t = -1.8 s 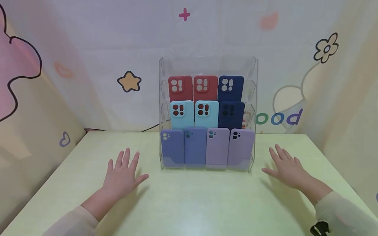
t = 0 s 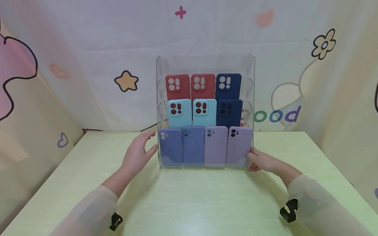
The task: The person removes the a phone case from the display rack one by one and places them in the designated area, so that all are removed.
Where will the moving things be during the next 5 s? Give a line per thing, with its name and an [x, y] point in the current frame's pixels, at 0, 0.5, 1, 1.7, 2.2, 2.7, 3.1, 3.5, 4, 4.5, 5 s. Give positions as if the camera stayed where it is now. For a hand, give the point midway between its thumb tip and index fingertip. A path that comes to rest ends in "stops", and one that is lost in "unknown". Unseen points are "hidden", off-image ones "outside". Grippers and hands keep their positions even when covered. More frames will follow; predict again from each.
periwinkle blue phone case: [171, 147] [171, 147] [173, 149] [172, 147] [168, 142] [167, 138] [163, 139] [157, 146] [145, 154] [132, 159] [120, 162]
left hand: [161, 137] [166, 135] [169, 141] [170, 144] [165, 141] [163, 136] [159, 136] [153, 139] [143, 143] [129, 143] [119, 146]

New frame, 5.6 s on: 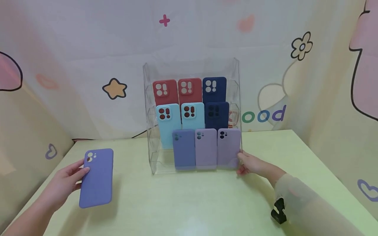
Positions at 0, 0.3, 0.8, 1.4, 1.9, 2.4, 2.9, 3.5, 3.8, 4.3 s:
periwinkle blue phone case: [97, 178] [95, 179] [89, 181] [84, 186] [81, 190] [79, 192] [76, 195] stops
left hand: [98, 161] [95, 162] [91, 165] [86, 168] [84, 171] [82, 172] [81, 175] [81, 177] [83, 176] [84, 176]

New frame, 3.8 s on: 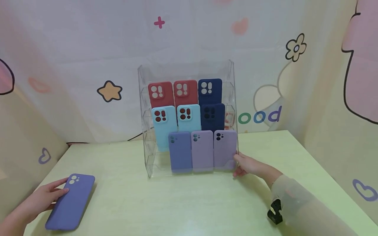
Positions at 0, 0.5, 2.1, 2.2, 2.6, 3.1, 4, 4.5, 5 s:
periwinkle blue phone case: [71, 201] [72, 202] hidden hidden hidden [65, 209] stops

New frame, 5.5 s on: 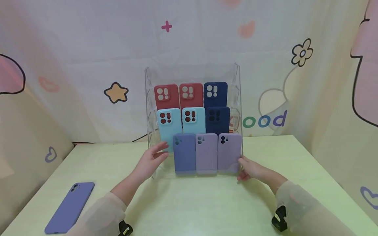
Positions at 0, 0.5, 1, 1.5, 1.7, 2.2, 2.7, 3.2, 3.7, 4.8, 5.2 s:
periwinkle blue phone case: [185, 153] [185, 153] [184, 156] [182, 153] [182, 154] [178, 159] [173, 165] [167, 170] [159, 173] [142, 183] [135, 183]
left hand: [171, 146] [174, 146] [180, 150] [179, 148] [179, 148] [175, 151] [171, 156] [165, 159] [158, 163] [141, 171] [136, 172]

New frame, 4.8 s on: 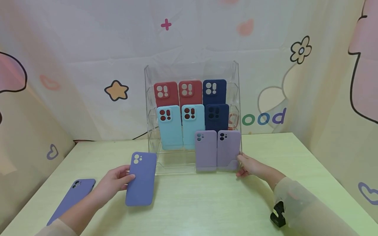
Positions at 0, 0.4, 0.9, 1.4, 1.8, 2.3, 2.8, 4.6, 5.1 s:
periwinkle blue phone case: [142, 179] [136, 180] [132, 181] [123, 185] [116, 187] [108, 190] [101, 197] [97, 202] [97, 202]
left hand: [141, 167] [136, 168] [131, 170] [123, 173] [117, 174] [111, 176] [104, 181] [99, 179] [113, 166]

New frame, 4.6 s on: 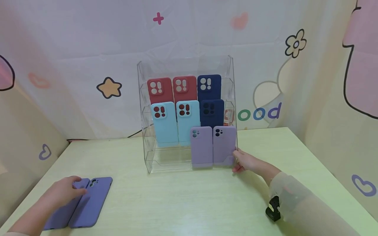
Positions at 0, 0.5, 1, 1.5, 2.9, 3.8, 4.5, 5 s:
light lilac phone case: [202, 147] [202, 147] [202, 147] [202, 147] [202, 147] [199, 144] [188, 156] [177, 166]
left hand: [94, 179] [108, 165] [143, 155] [172, 150] [191, 143] [194, 144] [184, 152] [173, 161]

